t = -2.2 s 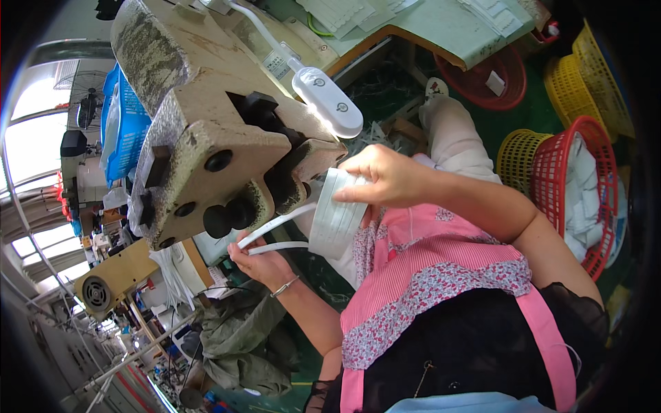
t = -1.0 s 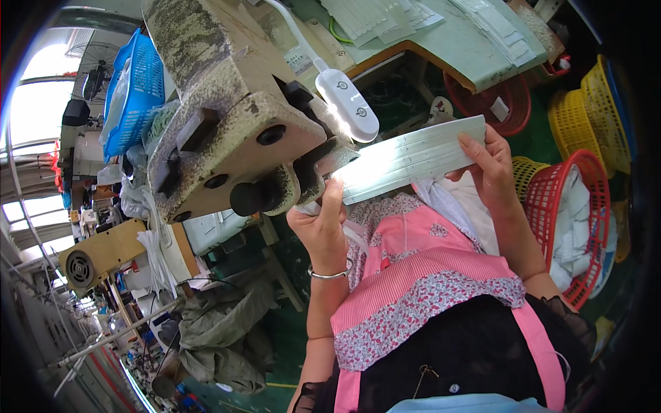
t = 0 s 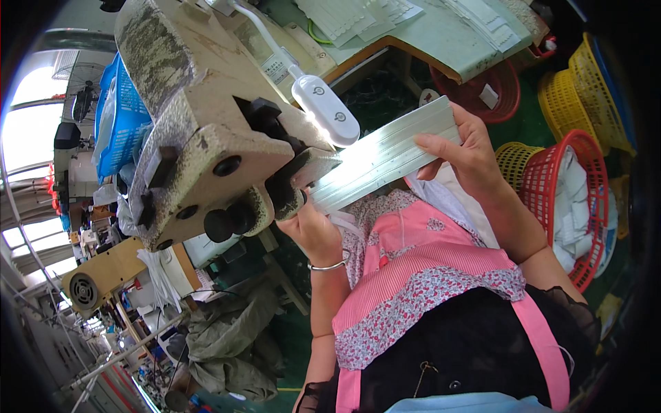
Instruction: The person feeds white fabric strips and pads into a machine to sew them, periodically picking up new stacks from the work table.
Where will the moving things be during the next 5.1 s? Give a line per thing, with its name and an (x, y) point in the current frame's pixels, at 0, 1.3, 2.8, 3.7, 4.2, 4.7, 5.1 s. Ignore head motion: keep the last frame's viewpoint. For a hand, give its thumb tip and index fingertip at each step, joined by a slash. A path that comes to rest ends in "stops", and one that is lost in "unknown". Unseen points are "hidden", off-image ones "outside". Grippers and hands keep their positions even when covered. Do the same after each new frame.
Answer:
white fabric strip bundle: (384, 156) (324, 229) (400, 149) (399, 173) (393, 182) (388, 148) (378, 158)
left hand: (295, 185)/(299, 182) (216, 257)/(225, 250) (333, 185)/(335, 194) (324, 189)/(323, 194) (322, 189)/(321, 194) (317, 192)/(319, 196) (300, 185)/(304, 188)
right hand: (426, 140)/(416, 121) (347, 209)/(337, 213) (405, 156)/(394, 148) (400, 184)/(388, 170) (398, 192)/(387, 180) (386, 161)/(376, 159) (366, 177)/(357, 175)

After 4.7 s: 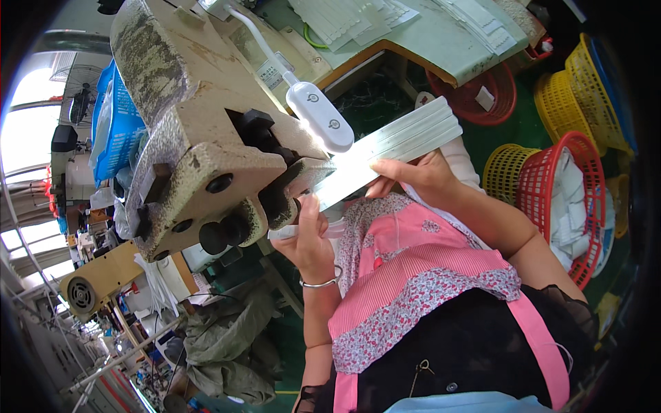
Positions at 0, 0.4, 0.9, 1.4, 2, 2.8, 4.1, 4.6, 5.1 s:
white fabric strip bundle: (382, 153) (372, 163) (347, 179) (297, 223) (395, 162) (380, 149) (315, 196) (278, 224) (325, 188)
left hand: (312, 198)/(313, 202) (294, 190)/(298, 194) (247, 212)/(252, 213) (217, 250)/(228, 247) (336, 191)/(333, 190) (310, 194)/(308, 197) (233, 221)/(243, 232) (225, 251)/(231, 238) (264, 206)/(283, 202)
right hand: (380, 167)/(371, 164) (360, 183)/(352, 180) (351, 189)/(338, 187) (287, 228)/(284, 227) (442, 148)/(419, 145) (398, 148)/(387, 146) (331, 192)/(324, 197) (319, 208)/(320, 215) (397, 175)/(382, 183)

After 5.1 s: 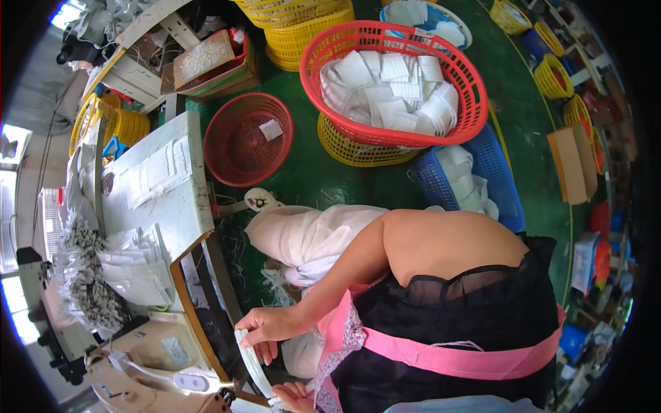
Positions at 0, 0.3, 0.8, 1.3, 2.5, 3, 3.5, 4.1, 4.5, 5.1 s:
white fabric strip bundle: (254, 367) (260, 353) (258, 325) (238, 342) (274, 362) (243, 345) (224, 342) (224, 346) (225, 343) (240, 356)
left hand: (259, 395)/(265, 381) (263, 381)/(270, 372) (262, 368)/(270, 367) (246, 373)/(253, 371) (252, 378)/(251, 377) (250, 376)/(249, 377) (247, 380)/(246, 375) (249, 387)/(250, 380) (244, 389)/(250, 384) (259, 409)/(266, 408)
right hand: (244, 345)/(249, 351) (257, 355)/(257, 353) (258, 333)/(255, 330) (239, 340)/(237, 336) (292, 359)/(284, 357) (243, 338)/(244, 337) (224, 341)/(224, 339) (228, 353)/(227, 351) (230, 357)/(229, 356) (229, 344)/(231, 344)

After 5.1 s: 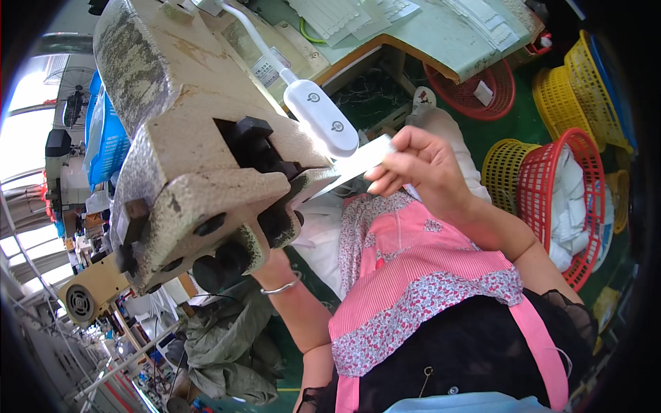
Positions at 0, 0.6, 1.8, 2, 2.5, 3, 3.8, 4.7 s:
white fabric strip bundle: (346, 168) (311, 200) (404, 169) (402, 172) (402, 182) (402, 180) (378, 145) (373, 147)
left hand: (243, 221)/(251, 229) (230, 234)/(240, 244) (357, 213)/(356, 197) (338, 206)/(335, 196) (328, 198)/(327, 188) (314, 196)/(316, 192) (317, 193)/(313, 191) (307, 197)/(310, 197)
right hand: (393, 155)/(388, 157) (325, 194)/(325, 201) (378, 182)/(371, 179) (366, 195)/(365, 185) (361, 194)/(370, 183) (351, 197)/(360, 186) (352, 179)/(342, 155) (346, 172)/(341, 161)

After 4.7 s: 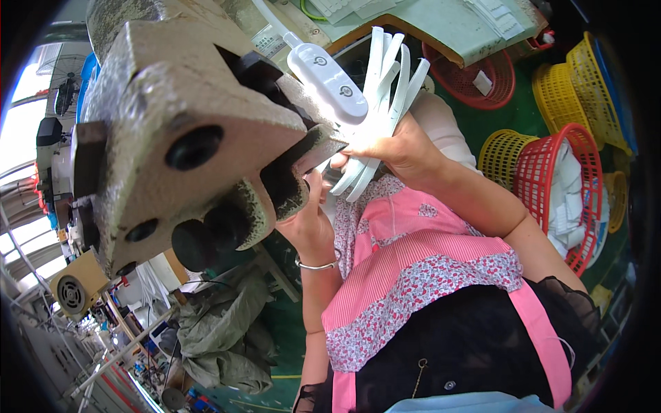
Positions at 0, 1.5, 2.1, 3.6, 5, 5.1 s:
white fabric strip bundle: (378, 122) (384, 120) (382, 126) (396, 137) (380, 108) (380, 109)
left hand: (306, 174)/(308, 174) (308, 172)/(313, 173) (278, 199)/(286, 199) (328, 176)/(331, 173) (320, 166)/(319, 168) (319, 167)/(318, 167)
right hand: (349, 146)/(344, 135) (363, 140)/(353, 120) (354, 148)/(346, 139) (362, 170)/(357, 160) (354, 147)/(342, 132) (356, 150)/(342, 127)

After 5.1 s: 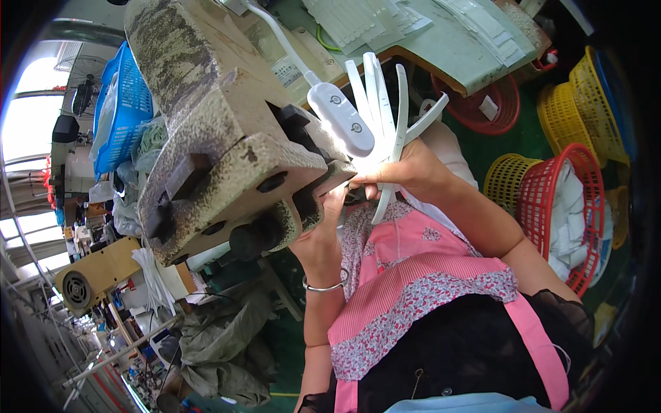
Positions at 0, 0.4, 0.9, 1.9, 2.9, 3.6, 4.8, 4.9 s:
white fabric strip bundle: (386, 139) (382, 137) (385, 141) (402, 136) (377, 147) (376, 165) (384, 159) (392, 157)
small bunch of white fabric strips: hidden hidden hidden (316, 231) (270, 258) (260, 265) (334, 234) (332, 232)
left hand: (330, 190)/(329, 190) (325, 193)/(328, 191) (291, 220)/(292, 212) (315, 198)/(320, 196) (269, 245)/(287, 244) (234, 270)/(246, 250) (369, 213)/(359, 200) (371, 208)/(361, 198)
right hand: (364, 176)/(352, 155) (354, 173)/(346, 163) (363, 168)/(355, 169) (379, 148)/(371, 151) (343, 187)/(340, 188) (348, 188)/(346, 198) (387, 151)/(368, 178) (384, 163)/(364, 186)

